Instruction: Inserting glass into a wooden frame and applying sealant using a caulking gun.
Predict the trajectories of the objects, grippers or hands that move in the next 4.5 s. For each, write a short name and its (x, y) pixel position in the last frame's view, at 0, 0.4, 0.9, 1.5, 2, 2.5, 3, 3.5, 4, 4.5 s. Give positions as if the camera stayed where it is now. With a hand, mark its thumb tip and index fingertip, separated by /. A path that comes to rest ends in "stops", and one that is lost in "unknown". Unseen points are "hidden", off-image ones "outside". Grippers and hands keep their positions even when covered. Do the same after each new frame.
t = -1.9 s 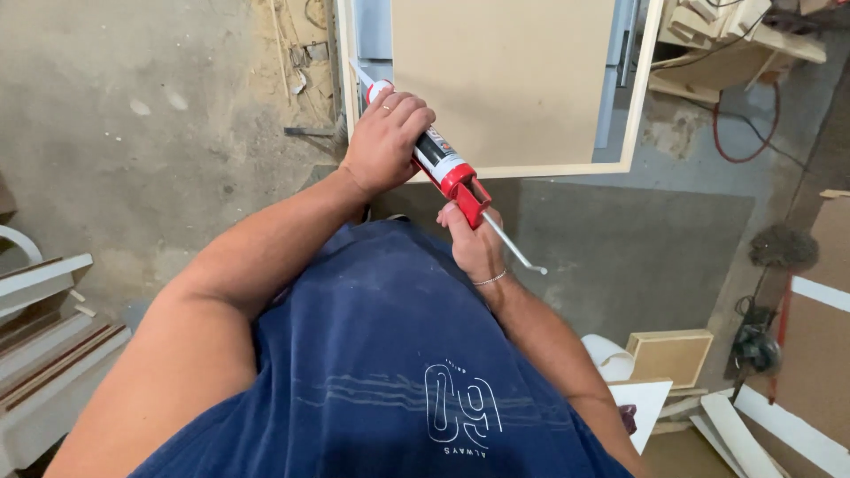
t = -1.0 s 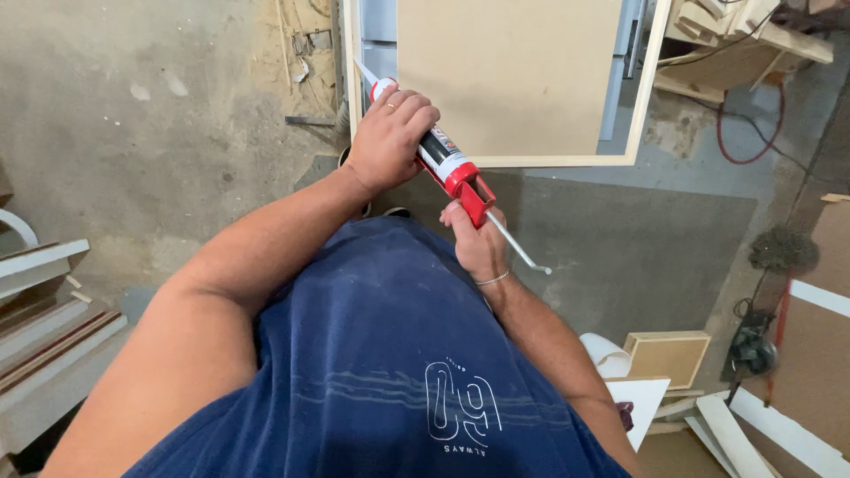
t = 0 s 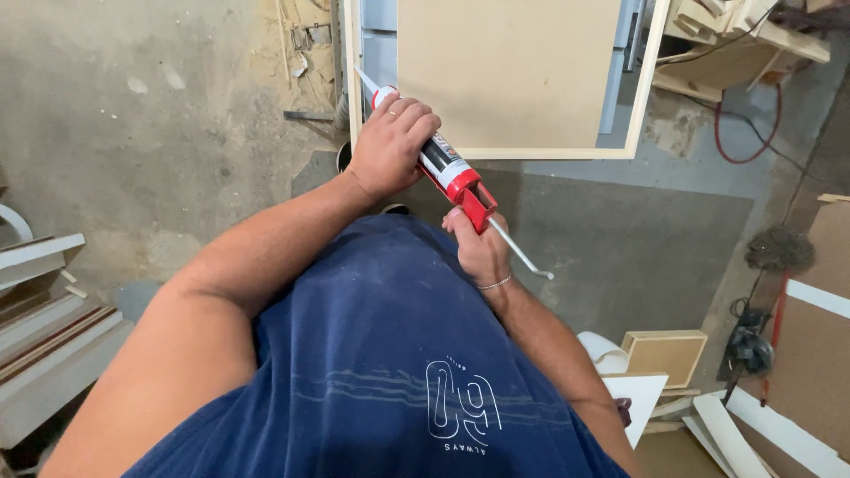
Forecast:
red caulking gun with sealant tube: (442, 161) (442, 164) (443, 170) (444, 172) (445, 178) (449, 182) (450, 185) (452, 190) (455, 193) (458, 198)
left hand: (429, 149)/(435, 125) (431, 151)/(438, 131) (431, 155)/(437, 135) (431, 158)/(436, 139) (433, 162)/(436, 145) (433, 166)/(439, 149) (437, 176)/(440, 155) (436, 181)/(439, 160) (439, 184)/(441, 165) (441, 189)/(444, 169)
right hand: (456, 211)/(451, 230) (456, 216)/(454, 236) (457, 219)/(455, 241) (460, 221)/(458, 243) (460, 227)/(460, 247) (464, 230)/(463, 252) (467, 235)/(466, 257) (470, 238)/(471, 260) (473, 241)/(473, 263) (477, 244)/(476, 266)

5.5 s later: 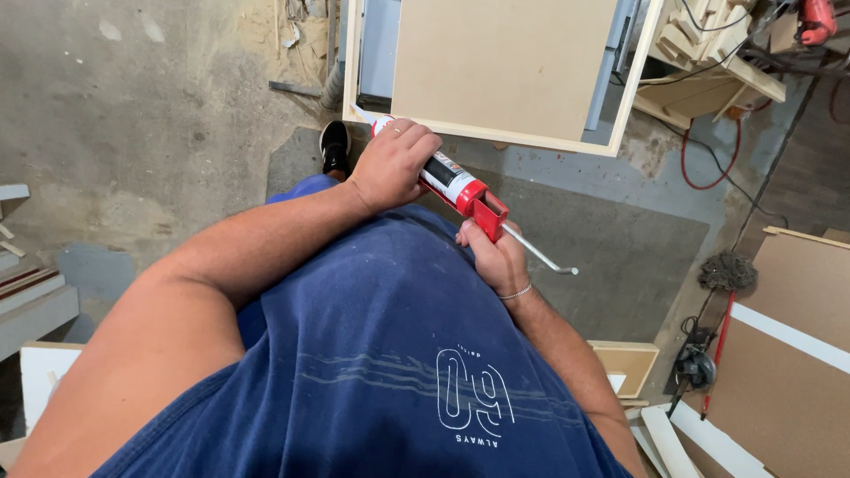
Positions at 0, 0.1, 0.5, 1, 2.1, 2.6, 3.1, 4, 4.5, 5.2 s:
red caulking gun with sealant tube: (449, 178) (450, 178) (449, 180) (456, 162) (488, 80) (490, 88) (495, 89) (500, 82) (505, 78) (512, 68)
left hand: (430, 168)/(432, 151) (430, 168)/(432, 152) (425, 168)/(433, 155) (434, 157)/(436, 137) (478, 88)/(466, 64) (473, 92)/(470, 75) (480, 88)/(474, 76) (482, 86)/(482, 74) (488, 84)/(486, 72) (498, 77)/(494, 64)
right hand: (464, 225)/(462, 246) (464, 225)/(462, 246) (465, 226)/(465, 247) (483, 203)/(487, 226) (535, 92)/(544, 105) (542, 101)/(545, 114) (544, 102)/(547, 114) (552, 92)/(558, 106) (556, 88)/(562, 102) (565, 75)/(571, 91)

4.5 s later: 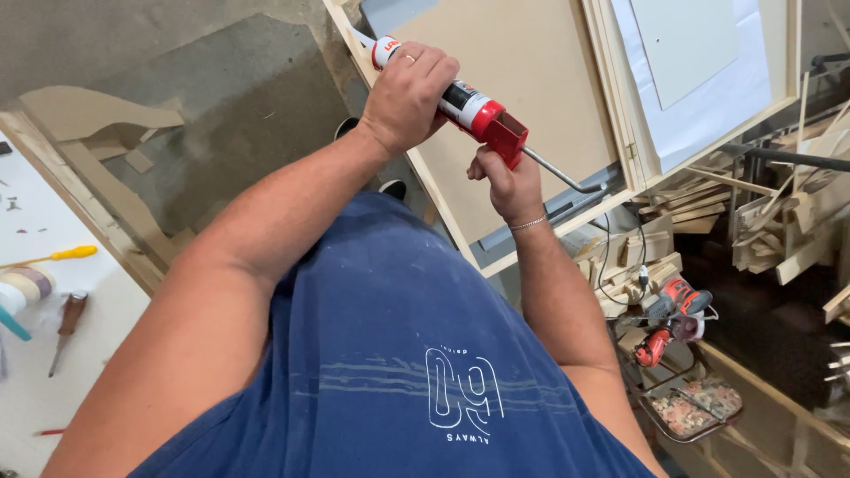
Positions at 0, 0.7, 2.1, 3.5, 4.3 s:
red caulking gun with sealant tube: (458, 101) (470, 102) (482, 121) (487, 106) (494, 106)
left hand: (444, 94)/(450, 76) (457, 102)/(461, 81) (467, 123)/(472, 102) (466, 112)/(466, 85) (477, 111)/(471, 88)
right hand: (483, 154)/(477, 171) (497, 152)/(490, 171) (509, 168)/(502, 184) (530, 156)/(522, 176) (542, 152)/(529, 155)

